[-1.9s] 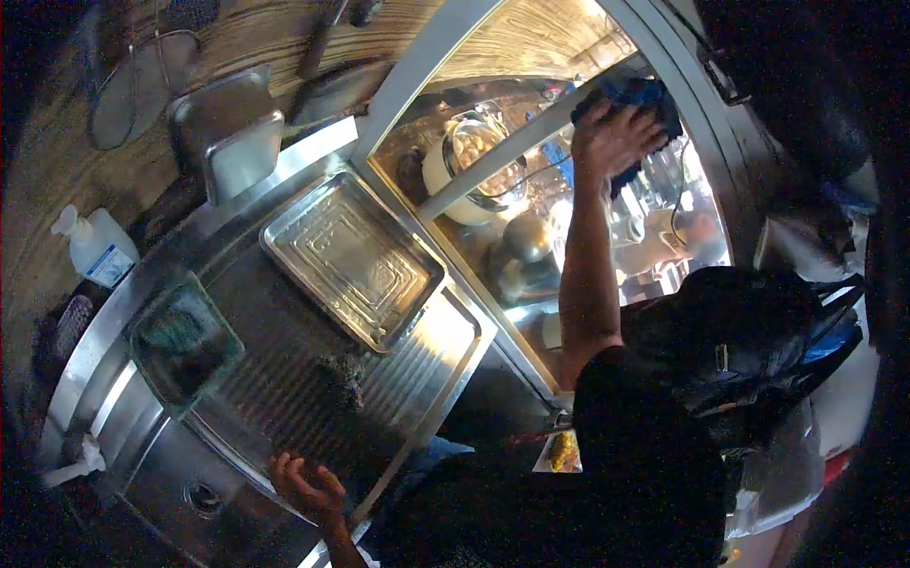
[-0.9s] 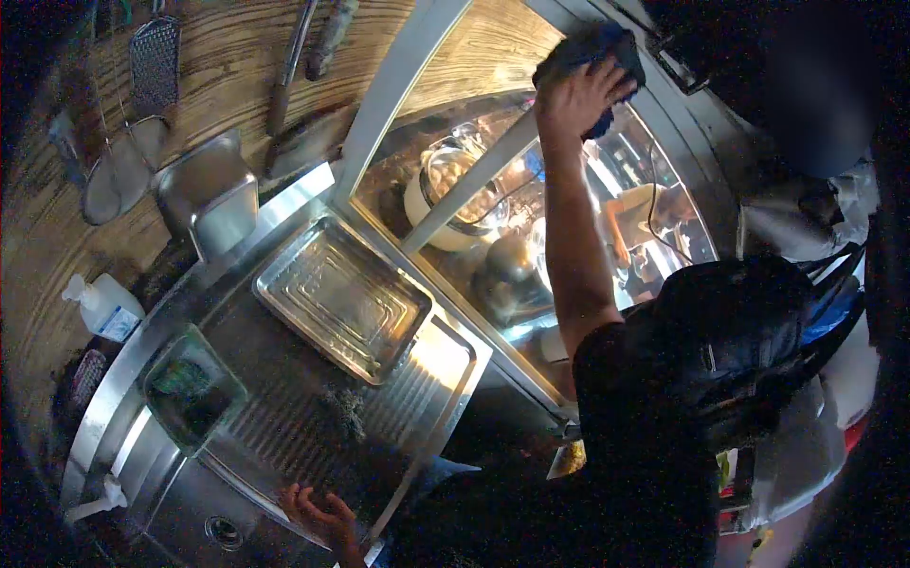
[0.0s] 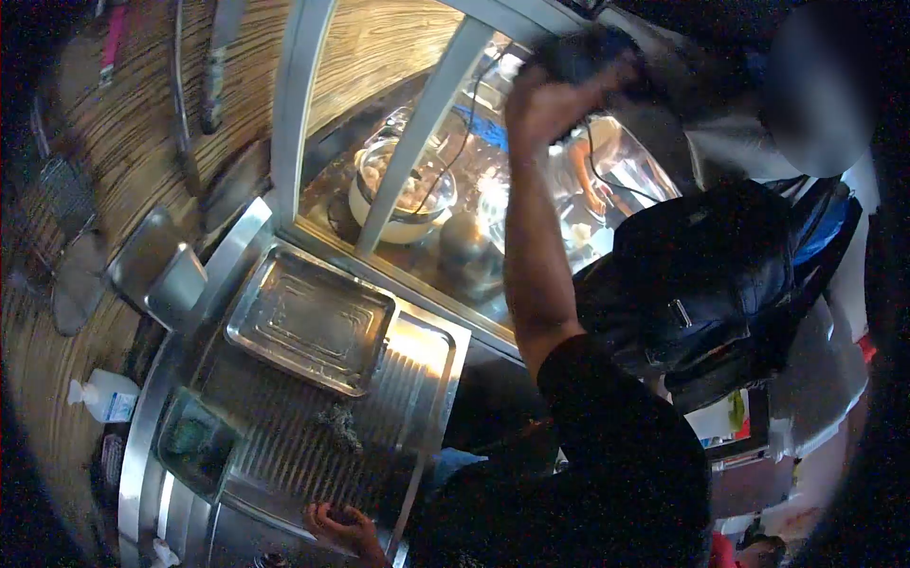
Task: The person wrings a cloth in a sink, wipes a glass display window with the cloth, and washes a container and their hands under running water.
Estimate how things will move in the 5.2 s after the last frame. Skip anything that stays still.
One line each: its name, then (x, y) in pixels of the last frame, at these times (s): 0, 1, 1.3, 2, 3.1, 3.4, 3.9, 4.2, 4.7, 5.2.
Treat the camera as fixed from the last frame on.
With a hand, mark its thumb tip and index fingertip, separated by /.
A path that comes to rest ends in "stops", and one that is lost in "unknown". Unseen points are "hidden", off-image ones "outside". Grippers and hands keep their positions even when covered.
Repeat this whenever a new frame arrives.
dark blue cloth: (586, 60) outside (368, 24) (364, 259) (447, 301) (510, 343) (541, 368) (528, 362) (499, 338) (359, 546)
left hand: (342, 506)/(327, 508) (335, 506)/(310, 502) (341, 506)/(323, 508) (340, 506)/(323, 506) (342, 501)/(326, 502) (344, 500)/(329, 503) (348, 502)/(331, 502) (350, 503)/(332, 503) (359, 523)/(343, 520) outside/(331, 560)
right hand: (571, 80)/(593, 50) outside (303, 36)/(304, 5) (369, 270)/(351, 260) (458, 319)/(444, 306) (520, 354)/(510, 346) (551, 369)/(552, 359) (545, 365)/(545, 358) (509, 342)/(509, 339) (381, 537)/(367, 531)

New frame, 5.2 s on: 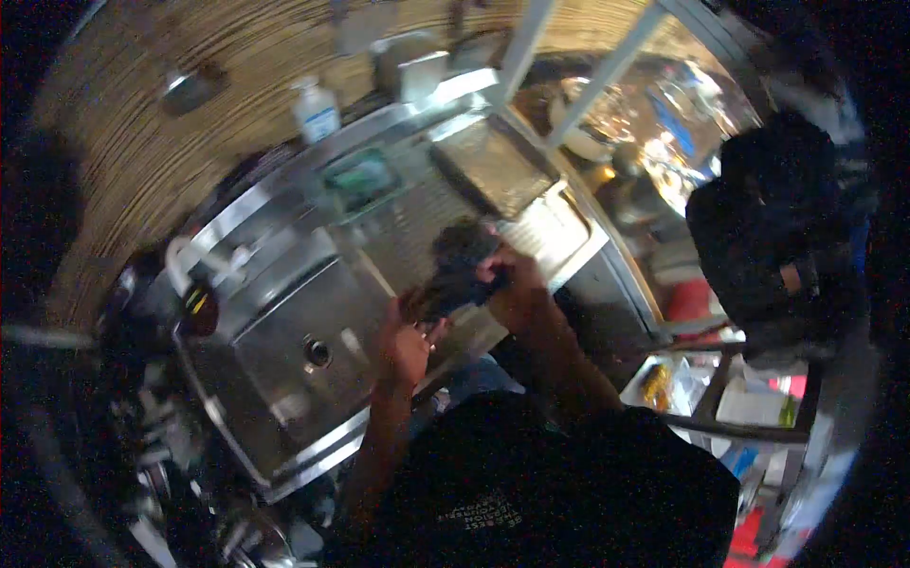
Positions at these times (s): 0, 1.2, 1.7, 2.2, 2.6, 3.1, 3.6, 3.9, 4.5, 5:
dark blue cloth: (458, 273) (289, 348) (244, 294) (263, 324) (255, 306) (253, 327) (277, 282) (341, 171) (361, 192) (369, 188)
left hand: (395, 306)/(412, 295) (264, 345)/(264, 344) (245, 302)/(229, 287) (242, 320)/(240, 315) (246, 290)/(248, 288) (249, 302)/(248, 298) (255, 323)/(266, 318) (277, 339)/(275, 338) (289, 365)/(289, 367) (289, 360)/(289, 360)
right hand: (487, 262)/(481, 249) (240, 268)/(243, 261) (244, 289)/(247, 281) (211, 323)/(224, 305) (239, 292)/(245, 290) (242, 303)/(239, 303) (264, 282)/(274, 261) (326, 169)/(331, 161) (342, 191)/(363, 180) (362, 187)/(365, 179)

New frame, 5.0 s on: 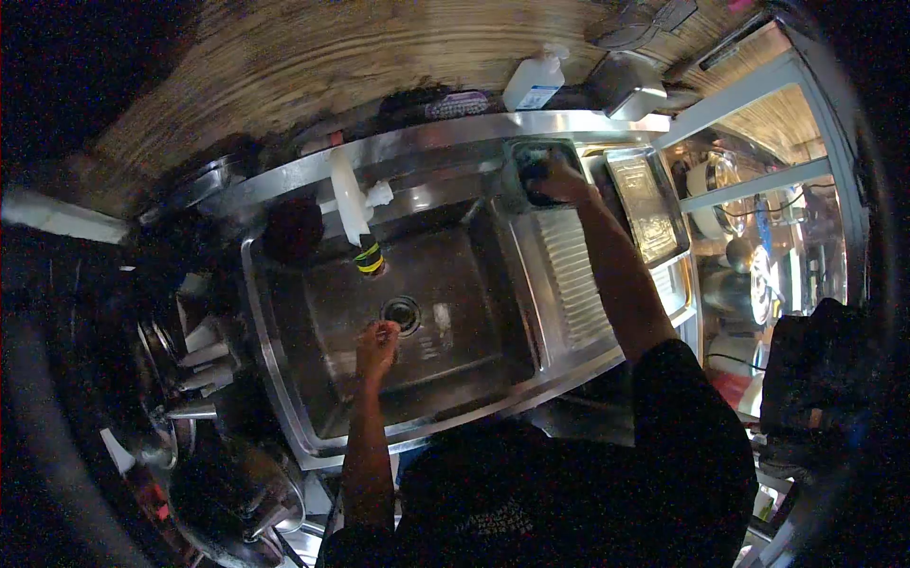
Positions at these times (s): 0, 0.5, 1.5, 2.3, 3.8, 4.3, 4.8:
left hand: (395, 328)/(391, 326) (399, 335)/(393, 335) (400, 341)/(395, 342) (408, 344)/(401, 342) (412, 247)/(412, 249) (424, 264)/(419, 262) (436, 275)/(421, 276)
right hand: (533, 176)/(535, 167) (533, 172)/(531, 164) (535, 167)/(534, 157) (530, 183)/(528, 164) (520, 184)/(532, 170) (549, 170)/(549, 149) (531, 184)/(528, 173)

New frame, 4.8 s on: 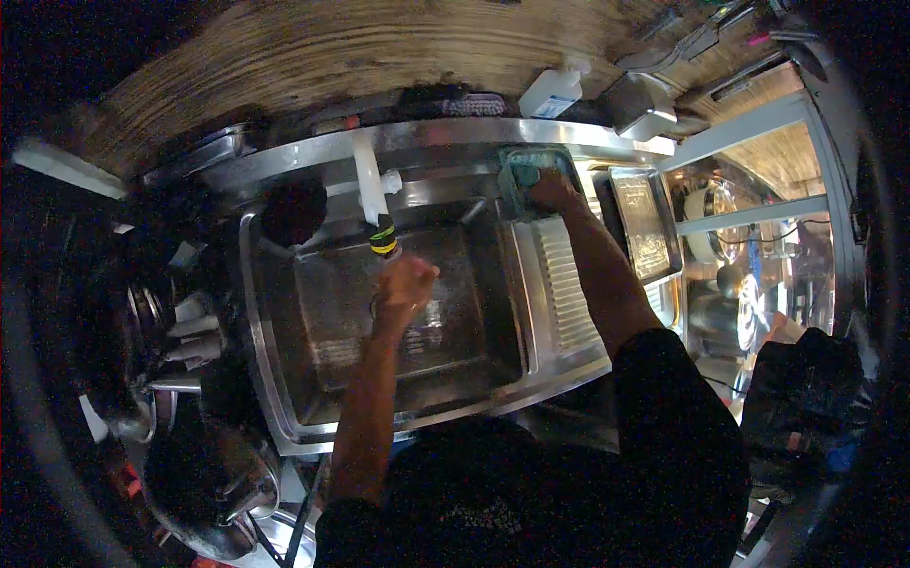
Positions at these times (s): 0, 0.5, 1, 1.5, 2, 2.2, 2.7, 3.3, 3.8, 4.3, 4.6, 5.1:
dark blue cloth: (540, 196) (570, 151) (505, 256) (465, 271) (418, 270) (396, 258) (356, 262) (409, 234) (408, 234) (408, 233) (418, 271) (396, 288)
left hand: (436, 269)/(421, 269) (491, 220)/(495, 228) (508, 222)/(509, 196) (461, 241)/(468, 225) (412, 245)/(420, 239) (400, 241)/(396, 235) (348, 236)/(370, 230) (441, 245)/(432, 241) (415, 225)/(399, 231) (387, 240)/(390, 239) (407, 265)/(399, 253) (390, 235)/(367, 239)
right hand: (535, 191)/(533, 180) (572, 142)/(571, 129) (528, 194)/(507, 199) (458, 218)/(450, 218) (423, 237)/(419, 234) (374, 252)/(391, 234) (348, 243)/(359, 237) (408, 281)/(395, 263) (383, 274)/(380, 249) (361, 301)/(360, 267) (369, 338)/(349, 322) (389, 234)/(367, 235)

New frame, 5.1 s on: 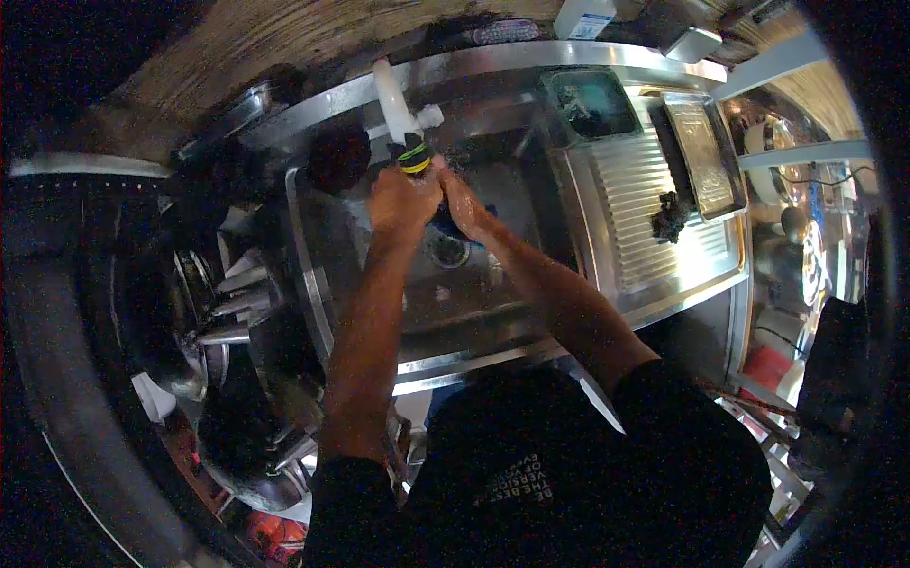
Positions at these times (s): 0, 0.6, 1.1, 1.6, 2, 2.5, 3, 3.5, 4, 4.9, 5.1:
dark blue cloth: (445, 220) hidden hidden hidden hidden (416, 210) (460, 180) (450, 185) hidden hidden hidden
left hand: (432, 165)/(410, 173) (520, 256)/(481, 192) (534, 288)/(528, 217) (525, 267)/(521, 201) (513, 257)/(507, 196) (444, 192)/(430, 172) (442, 169)/(440, 159) (451, 216)/(454, 161) (500, 227)/(484, 182) (480, 231)/(466, 183) (474, 237)/(457, 193)

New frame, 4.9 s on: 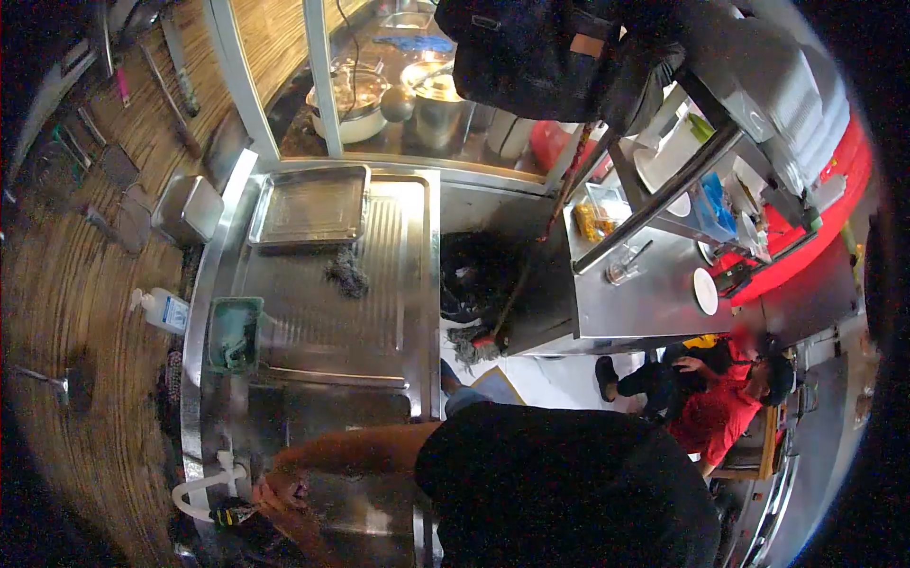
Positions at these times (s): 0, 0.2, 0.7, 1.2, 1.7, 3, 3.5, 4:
dark blue cloth: hidden hidden hidden hidden (349, 488) (374, 538) (357, 504) (399, 436)
left hand: (286, 489)/(256, 481) (291, 491)/(264, 485) (307, 477)/(287, 467) (350, 453)/(358, 439) (369, 484)/(365, 472) (372, 530)/(361, 533) (352, 490)/(326, 488) (386, 443)/(366, 433)
right hand: (297, 494)/(277, 490) (299, 497)/(280, 492) (307, 492)/(288, 487) (338, 466)/(318, 461) (320, 433)/(300, 426) (220, 462)/(213, 452) (334, 495)/(331, 491) (407, 424)/(403, 420)

